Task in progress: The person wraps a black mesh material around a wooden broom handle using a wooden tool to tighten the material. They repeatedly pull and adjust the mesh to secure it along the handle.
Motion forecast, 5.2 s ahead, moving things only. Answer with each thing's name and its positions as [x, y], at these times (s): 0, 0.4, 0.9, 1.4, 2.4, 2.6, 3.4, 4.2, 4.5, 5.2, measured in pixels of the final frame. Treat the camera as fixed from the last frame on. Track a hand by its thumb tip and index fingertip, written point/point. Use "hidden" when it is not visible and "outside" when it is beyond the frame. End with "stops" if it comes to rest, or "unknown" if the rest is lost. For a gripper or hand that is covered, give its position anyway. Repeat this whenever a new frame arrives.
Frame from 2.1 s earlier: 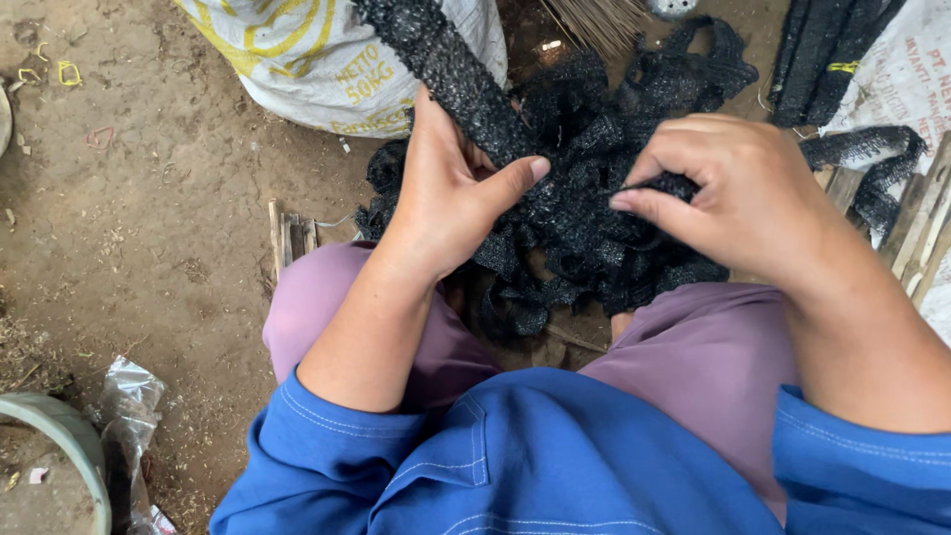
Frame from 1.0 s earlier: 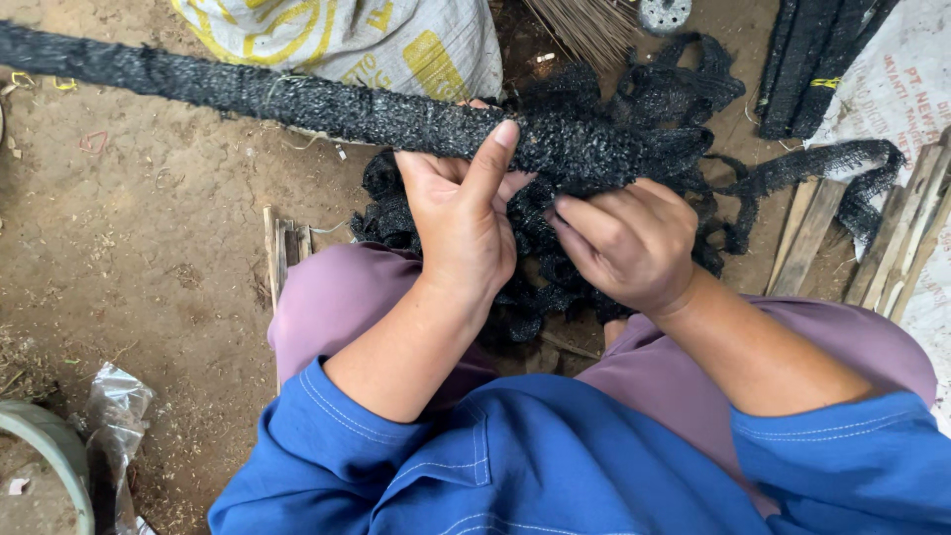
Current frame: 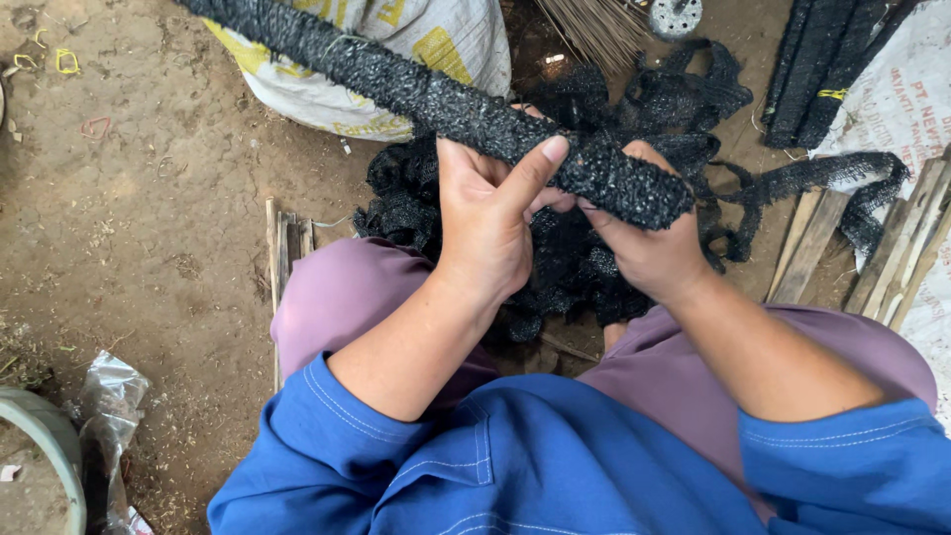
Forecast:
mesh-wrapped wooden handle: [423, 97] [505, 109] [544, 129] [522, 120] [393, 78] [446, 86] [466, 107] [538, 126] [531, 128] [553, 137]
black mesh strip: [597, 193] [627, 174] [671, 163] [697, 170] [532, 216] [551, 218] [610, 213] [622, 174] [610, 163] [637, 163]
left hand: [557, 149]/[503, 111] [583, 177]/[532, 104] [597, 206]/[566, 91] [589, 190]/[542, 82] [558, 147]/[492, 101] [575, 163]/[511, 105] [603, 193]/[564, 152] [593, 208]/[572, 133] [583, 199]/[562, 126] [594, 217]/[584, 137]
right hand: [579, 197]/[585, 186] [647, 204]/[643, 180] [656, 187]/[654, 170] [658, 193]/[675, 177] [529, 314]/[534, 288] [557, 286]/[566, 249] [582, 221]/[574, 189] [619, 178]/[643, 179] [652, 178]/[628, 167] [642, 142]/[654, 155]

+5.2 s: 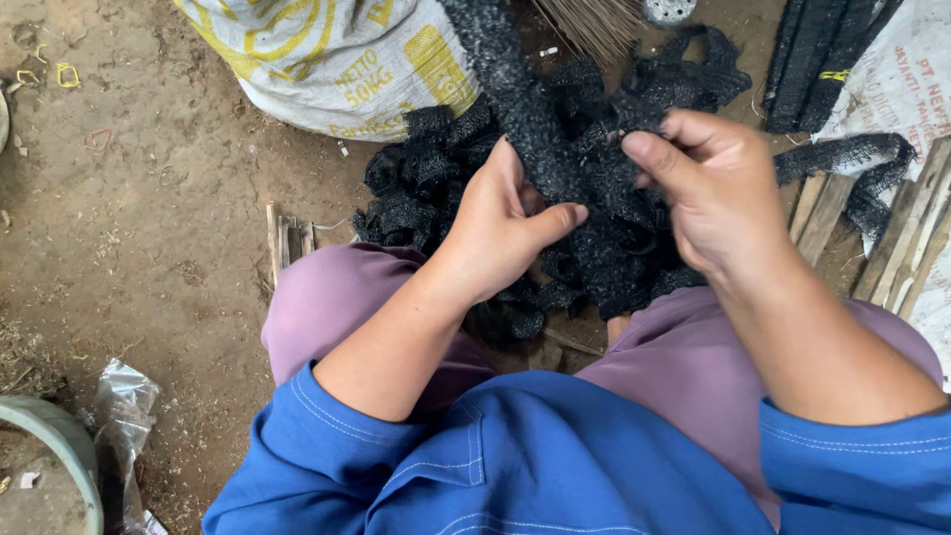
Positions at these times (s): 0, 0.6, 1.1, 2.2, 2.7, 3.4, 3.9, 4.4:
mesh-wrapped wooden handle: [535, 134] [498, 101] [501, 95] [591, 98] [579, 113] [541, 114] [521, 117] [523, 118]
black mesh strip: [621, 156] [559, 198] [555, 216] [580, 165] [576, 167] [549, 156] [548, 174] [577, 167]
left hand: [580, 212]/[567, 132] [559, 163]/[551, 129] [573, 175]/[556, 121] [557, 168]/[549, 172] [542, 173]/[547, 158] [527, 160]/[511, 157] [524, 168]/[494, 165] [564, 167]/[570, 123]
right hand: [624, 135]/[637, 148] [579, 233]/[580, 222] [551, 265]/[549, 238] [649, 138]/[632, 166] [646, 158]/[615, 193] [628, 176]/[606, 211] [611, 197]/[591, 213] [596, 198]/[583, 209]

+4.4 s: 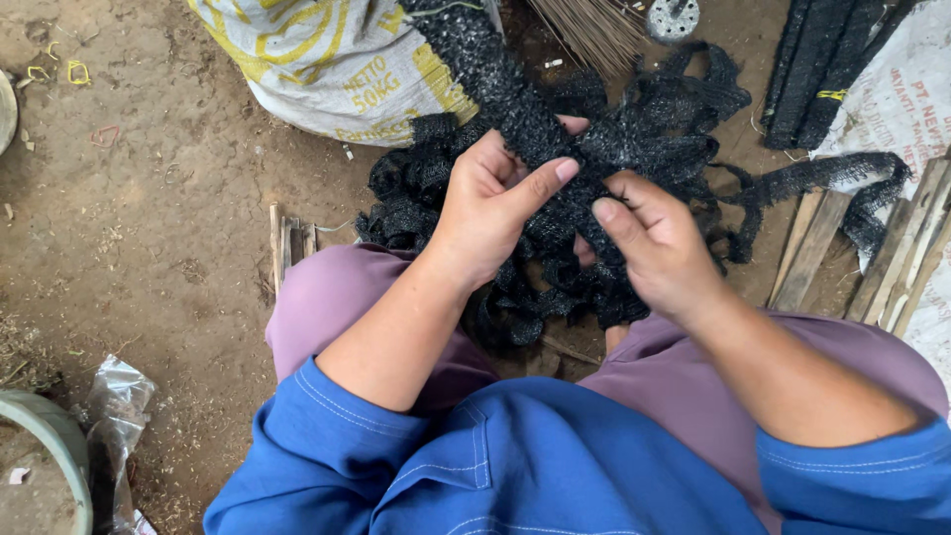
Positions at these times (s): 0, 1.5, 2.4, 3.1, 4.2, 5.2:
mesh-wrapped wooden handle: [528, 122] [494, 93] [551, 103] [572, 107] [571, 118] [643, 123]
black mesh strip: [580, 171] [565, 176] [588, 173] [580, 169] [610, 178] hidden
left hand: [567, 171]/[573, 127] [562, 181]/[584, 136] [577, 201]/[584, 178] [562, 173]/[552, 159] [586, 160]/[556, 170] [650, 168]/[659, 141]
right hand: [598, 202]/[584, 212] [570, 212]/[566, 195] [603, 186]/[604, 152] [582, 191]/[601, 195] [673, 189]/[667, 117] [932, 391]/[919, 373]

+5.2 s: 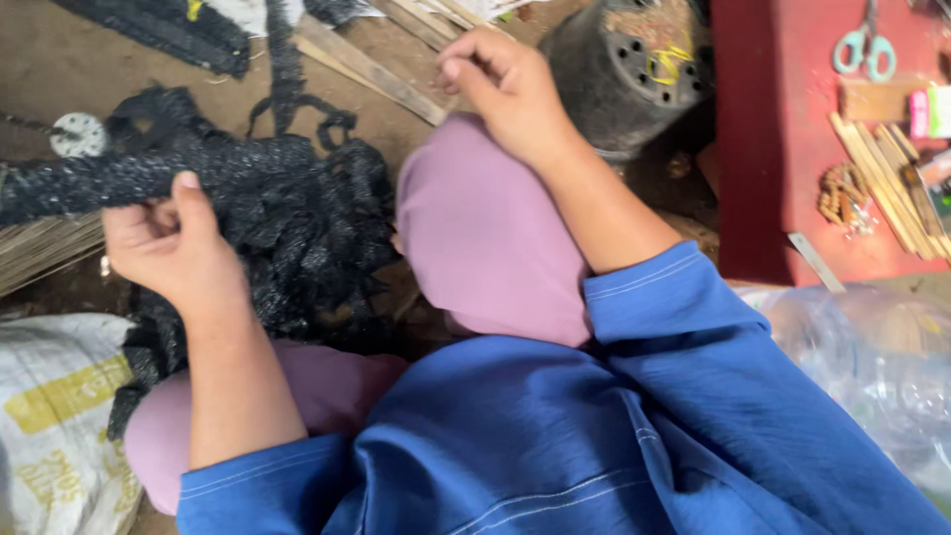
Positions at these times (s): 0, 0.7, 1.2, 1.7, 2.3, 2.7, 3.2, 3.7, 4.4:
mesh-wrapped wooden handle: [126, 178] [231, 155] [231, 154] [220, 169] [173, 152] [206, 158] [204, 175] [147, 195] [236, 150]
yellow plastic tie: [669, 64] [669, 64] [669, 64] outside [358, 67] [305, 129] [268, 153] [283, 209] [295, 226]
left hand: [187, 185]/[157, 170] [268, 156]/[248, 150] [281, 158]/[264, 158] [259, 177]/[234, 178] [280, 171]/[252, 149] [259, 189]/[224, 157] [241, 191]/[221, 189] [228, 216]/[208, 256] [294, 216]/[280, 205]
right hand: [447, 66]/[439, 65] [679, 151]/[693, 130] [738, 115]/[745, 112] [807, 39]/[802, 42] [368, 65]/[369, 62] [263, 156]/[261, 157] [267, 133]/[250, 135] [265, 207]/[243, 211] [265, 211]/[247, 203]

